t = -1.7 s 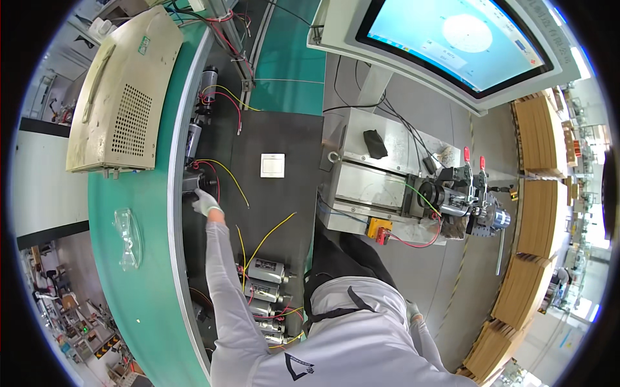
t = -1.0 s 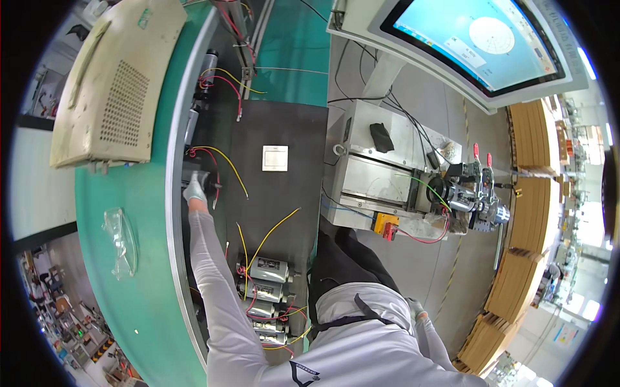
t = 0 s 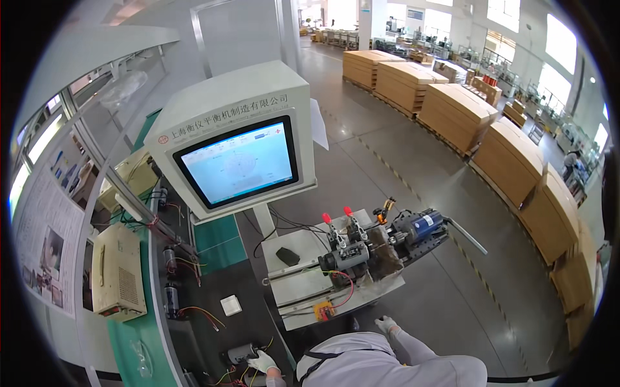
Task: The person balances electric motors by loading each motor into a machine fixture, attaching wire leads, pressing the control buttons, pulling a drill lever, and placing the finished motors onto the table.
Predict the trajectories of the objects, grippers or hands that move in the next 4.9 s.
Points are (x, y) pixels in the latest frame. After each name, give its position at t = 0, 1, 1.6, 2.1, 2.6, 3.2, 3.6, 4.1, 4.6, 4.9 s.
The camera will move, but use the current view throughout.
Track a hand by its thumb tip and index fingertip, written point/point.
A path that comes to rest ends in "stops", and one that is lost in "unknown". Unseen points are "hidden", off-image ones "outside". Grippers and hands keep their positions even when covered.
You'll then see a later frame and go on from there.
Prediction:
long metal drill lever: (468, 236) (468, 236) (468, 236) (468, 236) (468, 236) (468, 236) (464, 227) (460, 235) (465, 238) (463, 247)
grey motor with black rotor end: (349, 257) (349, 257) (349, 257) (349, 257) (349, 257) (336, 260) (330, 264) (334, 265) (328, 273) (346, 263)
left hand: (256, 348)/(248, 357) (264, 345)/(269, 351) (252, 311)/(239, 303) (273, 294)/(269, 289) (310, 264)/(305, 255) (292, 266)/(291, 261) (283, 269)/(285, 267) (283, 277)/(285, 278) (275, 285)/(281, 282) (300, 272)/(301, 271)
right hand: (374, 318)/(380, 317) (322, 315)/(328, 312) (327, 315)/(335, 318) (326, 316)/(334, 316) (361, 300)/(362, 300) (420, 302)/(421, 306) (469, 243)/(477, 237) (471, 252)/(475, 253) (477, 258)/(481, 258) (468, 272)/(471, 275)

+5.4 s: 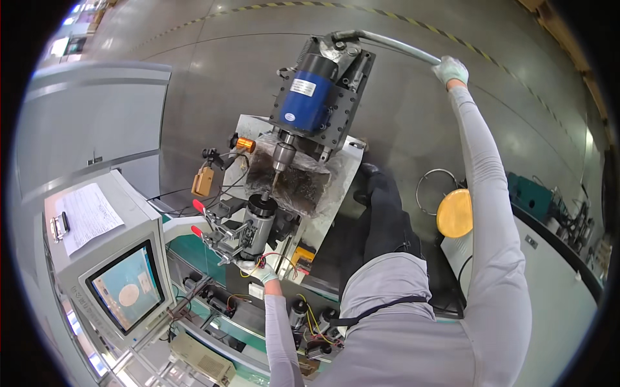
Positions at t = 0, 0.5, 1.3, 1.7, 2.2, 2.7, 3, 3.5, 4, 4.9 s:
grey cylindrical motor with wire leads: (298, 312) (298, 312) (298, 312) (298, 312) (298, 312) (295, 317) (293, 317) (295, 312) (306, 319) (340, 331)
long metal drill lever: (401, 45) (398, 64) (398, 34) (405, 38) stops
silver labelled motor with wire leads: (327, 321) (327, 321) (327, 321) (327, 321) (327, 321) (327, 321) (327, 321) (327, 321) (325, 320) (361, 332)
silver labelled motor with wire leads: (341, 329) (341, 329) (341, 329) (341, 329) (341, 329) (341, 329) (341, 329) (341, 329) (337, 327) (372, 341)
silver labelled motor with wire leads: hidden hidden hidden hidden hidden (308, 376) (308, 376) (308, 376) (323, 361) (380, 348)
left hand: (245, 258)/(234, 247) (239, 261)/(231, 255) (242, 272)/(240, 263) (264, 283)/(262, 282) (276, 284)/(263, 288) (293, 299)/(286, 303) (296, 302)/(289, 302) (293, 297)/(295, 297) (309, 292)/(308, 291) (346, 310)/(346, 311)
right hand: (436, 66)/(441, 65) (425, 99)/(435, 99) (424, 53)/(430, 34) (444, 179)/(442, 175) (423, 221)/(426, 214) (364, 211)/(368, 208) (393, 206)/(394, 200) (339, 248)/(344, 237) (304, 315)/(298, 306) (334, 302)/(336, 289)

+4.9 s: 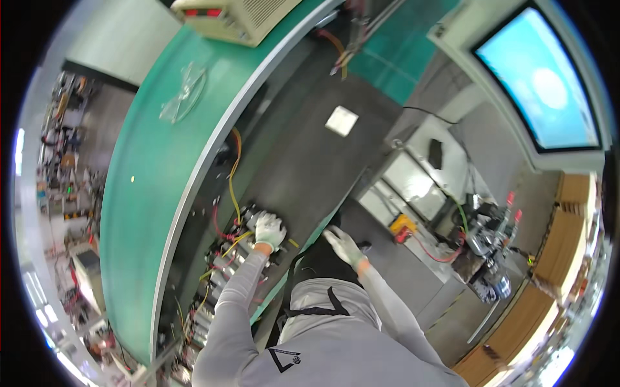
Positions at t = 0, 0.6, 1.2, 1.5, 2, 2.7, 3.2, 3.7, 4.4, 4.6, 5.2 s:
grey motor with black rotor end: (478, 242) (478, 242) (478, 242) (478, 242) (478, 242) (478, 242) (478, 233) (454, 205) (462, 218) (462, 216) (471, 224)
left hand: (283, 227)/(277, 223) (337, 163)/(335, 151) (345, 139)/(344, 120) (344, 140)/(344, 120) (345, 129)/(344, 114) (454, 198)/(459, 185) (455, 192)/(454, 186) (418, 158)/(427, 154) (440, 155)/(436, 155) (440, 153)/(432, 158) (447, 155)/(439, 160)
right hand: (325, 234)/(328, 229) (398, 230)/(394, 230) (399, 233)/(397, 232) (395, 232)/(395, 233) (392, 226)/(392, 222) (416, 265)/(408, 263) (409, 301)/(399, 303) (438, 301)/(428, 300) (465, 328)/(464, 330) (462, 329)/(460, 332) (453, 328)/(450, 331)

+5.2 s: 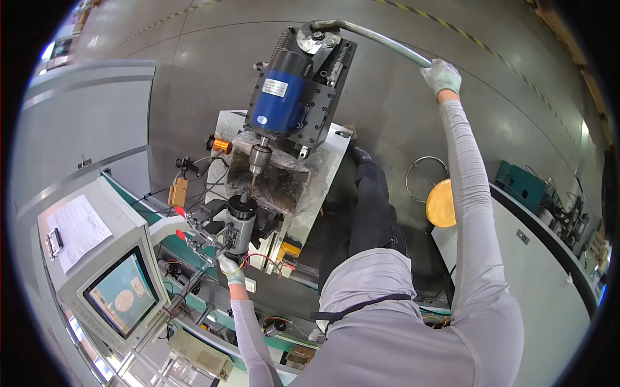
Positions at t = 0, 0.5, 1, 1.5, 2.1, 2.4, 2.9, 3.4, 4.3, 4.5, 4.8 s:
grey cylindrical motor with wire leads: (276, 340) (276, 340) (276, 340) (276, 340) (276, 323) (279, 326) (293, 304) (300, 311) (309, 310) stops
long metal drill lever: (387, 42) (384, 20) (392, 28) stops
left hand: (216, 248)/(225, 239) (221, 245)/(227, 237) (251, 275)/(250, 277) (264, 304)/(260, 308) (282, 314)/(291, 322) (282, 316)/(293, 320) (296, 287)/(312, 293) (312, 295)/(315, 292) (263, 267)/(251, 270) stops
right hand: (424, 70)/(433, 69) (426, 42)/(436, 27) (424, 168)/(426, 153) (406, 205)/(410, 199) (444, 229)/(444, 224) (405, 225)/(409, 221) (305, 244)/(311, 234) (302, 243)/(308, 229) (303, 243)/(306, 231) (303, 242)/(306, 230) (305, 238)/(304, 227)

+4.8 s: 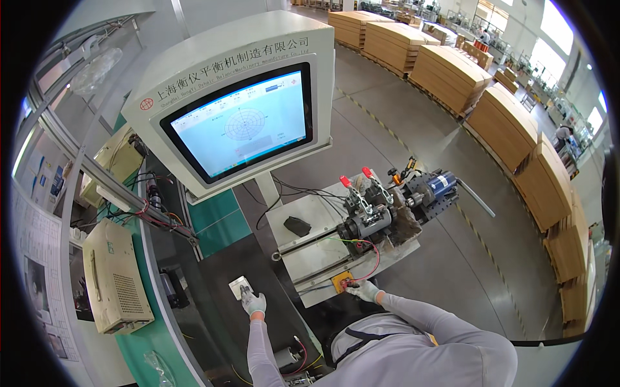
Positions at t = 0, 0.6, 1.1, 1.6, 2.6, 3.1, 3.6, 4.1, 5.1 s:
long metal drill lever: (479, 199) (479, 199) (479, 199) (479, 199) (473, 198) (468, 198) (469, 206) (470, 210) (477, 199)
grey motor with black rotor end: (370, 223) (370, 223) (370, 223) (367, 223) (341, 238) (349, 234) (346, 231) (345, 232) (369, 224)
left hand: (260, 293)/(244, 286) (289, 282)/(282, 274) (340, 267)/(332, 261) (329, 236)/(326, 228) (292, 243)/(293, 247) (297, 236)/(297, 240) (296, 229)/(302, 236) (298, 229)/(304, 238) (255, 303)/(235, 297)
right hand: (345, 290)/(346, 284) (345, 290)/(348, 286) (344, 290)/(344, 285) (405, 272)/(406, 276) (483, 219)/(490, 218) (477, 218)/(481, 219) (471, 230)/(475, 234) (472, 234)/(477, 236) (437, 327)/(438, 329)

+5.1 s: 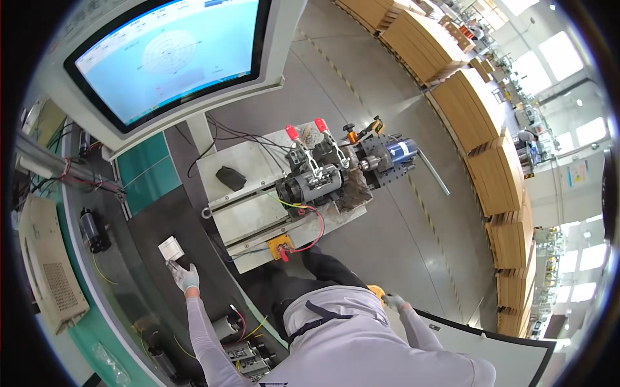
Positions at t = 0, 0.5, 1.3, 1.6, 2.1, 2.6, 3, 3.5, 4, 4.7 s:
left hand: (189, 264)/(168, 259) (219, 269)/(207, 266) (249, 291)/(249, 296) (249, 292)/(249, 299) (242, 292)/(244, 297) (212, 272)/(210, 274) (189, 254)/(176, 247) (189, 255)/(175, 248) (189, 254)/(175, 247) (293, 252)/(292, 243)
right hand: (379, 298)/(379, 298) (346, 247)/(344, 245) (330, 240)/(330, 243) (291, 249)/(288, 247) (280, 249)/(279, 247) (280, 249)/(280, 246) (282, 248)/(285, 246) (284, 249)/(287, 239) (283, 248)/(288, 242) (283, 253)/(290, 251)

